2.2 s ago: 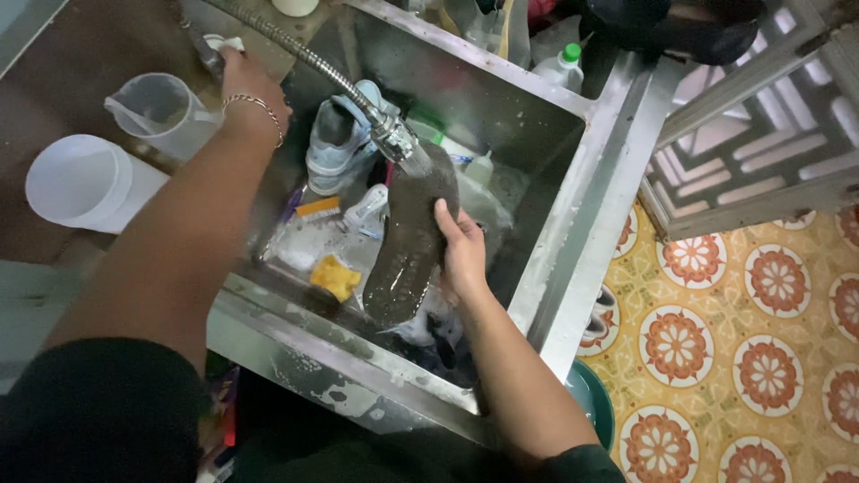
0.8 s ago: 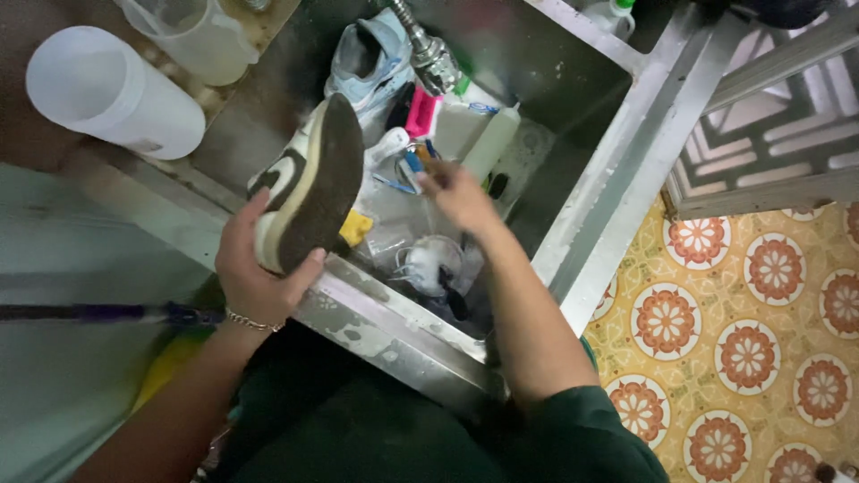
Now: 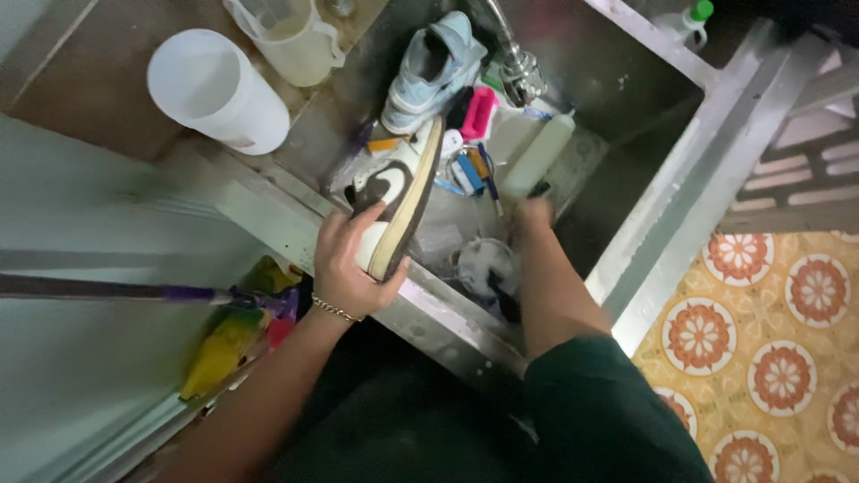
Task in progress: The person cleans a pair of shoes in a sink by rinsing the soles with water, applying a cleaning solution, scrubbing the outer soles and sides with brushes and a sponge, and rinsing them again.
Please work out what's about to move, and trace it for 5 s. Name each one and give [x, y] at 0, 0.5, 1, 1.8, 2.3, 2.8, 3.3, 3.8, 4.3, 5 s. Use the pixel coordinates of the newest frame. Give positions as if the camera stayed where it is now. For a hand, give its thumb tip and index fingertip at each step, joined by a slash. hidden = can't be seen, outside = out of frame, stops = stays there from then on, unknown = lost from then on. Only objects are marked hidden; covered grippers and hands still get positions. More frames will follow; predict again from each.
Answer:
white and brown sneaker: [396, 199] [400, 200] [440, 237] [483, 282] [482, 283] [490, 275] [478, 290] [488, 294] [494, 282] [474, 291]
white-headed brush with dark handle: [502, 293] [489, 280] [541, 291] [478, 335] [529, 301] [460, 336] [529, 288] [528, 308] [480, 332] [514, 324]
left hand: [405, 256]/[384, 206] [413, 262]/[392, 209] [424, 303]/[415, 238] [460, 387]/[461, 272] [463, 385]/[461, 279] [460, 388]/[472, 289] [458, 388]/[462, 302] [453, 397]/[464, 312] [455, 391]/[466, 304] [451, 389]/[456, 278]
right hand: [523, 202]/[530, 207] [494, 270]/[502, 265] [537, 301]/[545, 272] [472, 338]/[490, 323] [499, 317]/[515, 300] [457, 336]/[473, 320] [512, 302]/[526, 289] [512, 325]/[527, 311] [485, 336]/[502, 319] [507, 339]/[517, 322]

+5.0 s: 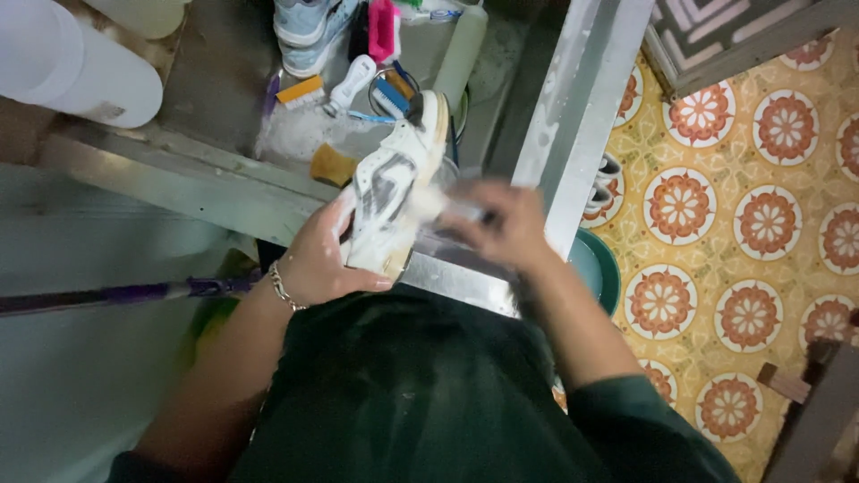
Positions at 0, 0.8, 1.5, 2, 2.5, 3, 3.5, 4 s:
white and brown sneaker: [397, 188] [406, 177] [364, 171] [323, 190] [319, 185] [322, 186] [318, 190] [354, 194]
white-headed brush with dark handle: [446, 208] [407, 268] [377, 234] [436, 197] [436, 197] [436, 197] hidden hidden
blue scrub brush: [389, 98] [389, 98] [389, 98] [389, 98] [395, 85] [417, 105] [434, 121] [458, 143]
left hand: [400, 287]/[379, 183] [400, 291]/[386, 188] [386, 297]/[307, 195] [302, 232]/[241, 191] [325, 253]/[260, 202] [322, 254]/[304, 229] [322, 247]/[294, 223] [365, 249]/[305, 202]
right hand: [437, 221]/[444, 203] [408, 266]/[413, 247] [370, 239]/[376, 214] [435, 129]/[445, 104] [406, 106]/[407, 98] [408, 141]/[432, 105] [423, 190]/[429, 188] [467, 162]/[484, 114]

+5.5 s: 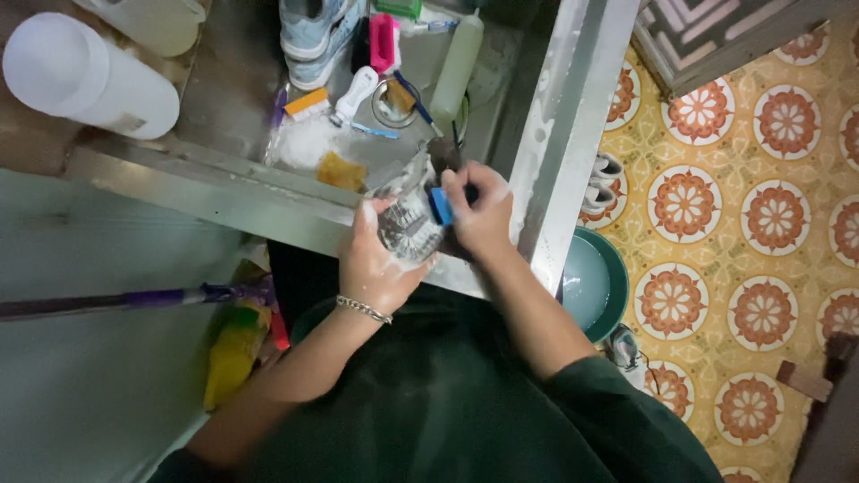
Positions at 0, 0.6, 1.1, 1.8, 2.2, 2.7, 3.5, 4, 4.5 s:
white and brown sneaker: [413, 212] [412, 216] [403, 211] [411, 221] [412, 227] [411, 215] [416, 217] [373, 291] [354, 305]
blue scrub brush: [442, 205] [432, 200] [403, 240] [435, 186] [425, 202] [424, 244] [416, 277] [443, 205] [376, 281]
left hand: [432, 255]/[389, 207] [436, 259]/[391, 212] [421, 251]/[388, 211] [431, 264]/[389, 214] [430, 260]/[387, 219] [419, 253]/[386, 217] [425, 273]/[380, 226] [309, 283]/[337, 281] [359, 367]/[308, 308]
right hand: [432, 184]/[440, 200] [426, 177]/[432, 196] [394, 204]/[410, 219] [429, 170]/[433, 185] [431, 176]/[436, 195] [424, 211]/[434, 230] [431, 222]/[438, 241] [443, 185]/[443, 205] [375, 229]/[384, 241]

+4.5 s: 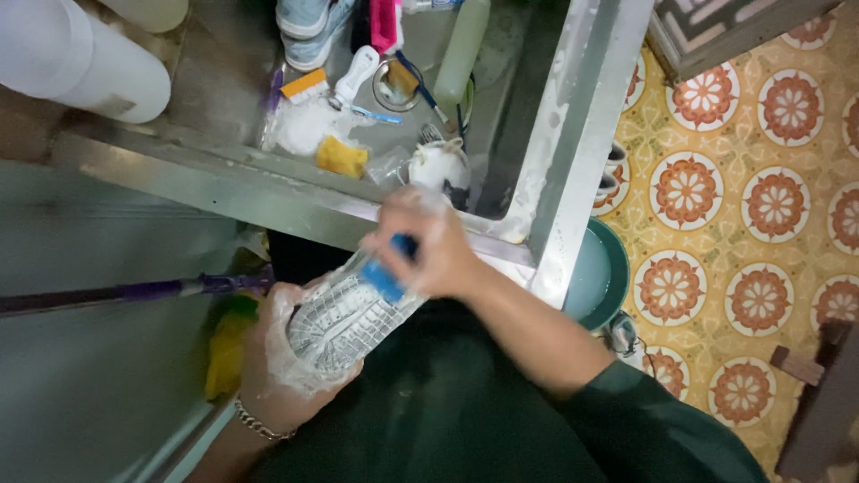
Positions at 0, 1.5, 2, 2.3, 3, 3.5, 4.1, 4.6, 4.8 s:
white and brown sneaker: [360, 298] [362, 289] [385, 281] [389, 275] [406, 280] [395, 289] [381, 285] [383, 266] [373, 284]
blue scrub brush: [385, 275] [407, 302] [464, 230] [451, 237] [459, 233] [417, 268] [397, 269] [429, 162] [383, 262]
left hand: [366, 362]/[313, 302] [346, 329]/[324, 298] [321, 293]/[344, 296] [350, 305]/[341, 305] [421, 347]/[353, 306] [406, 350]/[350, 311] [393, 350]/[338, 295] [382, 339]/[325, 285] [388, 346]/[329, 284]
right hand: [382, 219]/[391, 233] [402, 246]/[418, 264] [464, 208]/[467, 217] [451, 215]/[458, 230] [456, 206]/[466, 232] [412, 233]/[424, 254] [381, 222]/[395, 232] [421, 139]/[421, 155] [382, 203]/[378, 213]

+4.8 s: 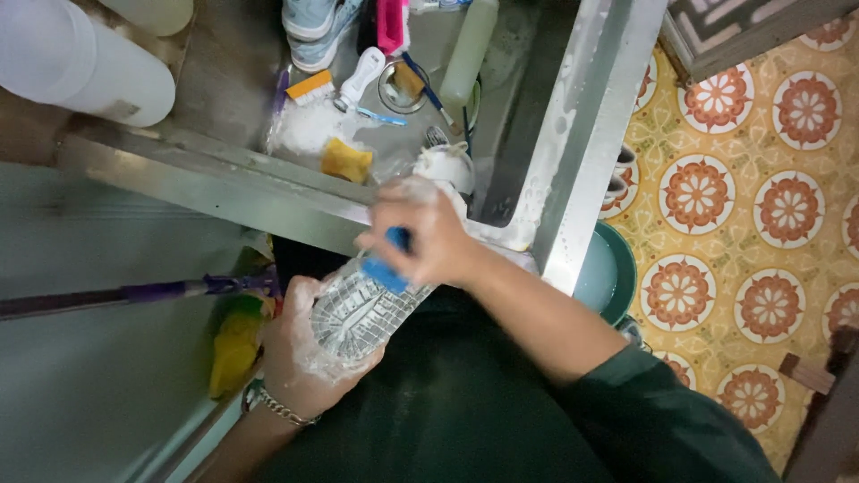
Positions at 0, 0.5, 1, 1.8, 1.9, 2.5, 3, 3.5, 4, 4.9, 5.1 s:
white and brown sneaker: [376, 288] [388, 272] [379, 248] [415, 170] [422, 166] [416, 144] [410, 132] [414, 126] [415, 126] [438, 147] [427, 135]
blue scrub brush: [385, 267] [442, 185] [496, 163] [500, 122] [511, 119] [462, 163] [457, 153] [466, 151] [475, 155] [522, 106] [482, 155]
left hand: [390, 351]/[331, 288] [387, 343]/[330, 287] [297, 280]/[343, 259] [404, 116]/[414, 62] [382, 98]/[393, 63] [406, 108]/[395, 79] [413, 117]/[394, 70] [398, 119]/[394, 68] [416, 120]/[407, 75] [400, 100]/[419, 77] [414, 100]/[417, 65]
right hand: [386, 208]/[381, 218] [435, 162]/[447, 183] [531, 136]/[507, 149] [443, 166]/[465, 100] [475, 139]/[510, 74] [438, 162]/[466, 131] [444, 158]/[474, 134] [449, 160]/[475, 130] [464, 159]/[488, 133] [476, 143]/[491, 117] [451, 184]/[458, 147]

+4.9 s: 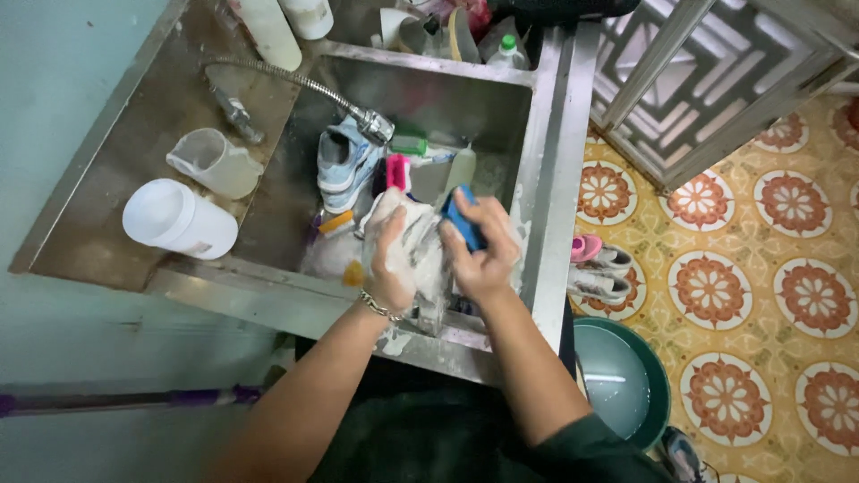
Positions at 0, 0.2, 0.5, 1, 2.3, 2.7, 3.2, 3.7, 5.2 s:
white and brown sneaker: [416, 255] [407, 247] [413, 255] [410, 254] [403, 248] [407, 254] [375, 269] [336, 320] [341, 360]
blue scrub brush: [463, 221] [439, 255] [459, 236] [454, 248] [443, 276] [460, 253] [444, 268] [409, 305] [412, 302]
left hand: [386, 226]/[399, 210] [396, 225]/[398, 203] [394, 235]/[390, 210] [397, 208]/[404, 210] [371, 206]/[379, 200] [378, 206]/[385, 195] [353, 285]/[342, 250] [342, 360]/[320, 341] [301, 427]/[305, 413]
right hand: [433, 247]/[445, 230] [418, 277]/[422, 251] [432, 260]/[439, 251] [431, 275]/[436, 250] [422, 283]/[438, 267] [437, 265]/[450, 250] [420, 284]/[429, 268] [395, 327]/[398, 299] [401, 332]/[394, 309]

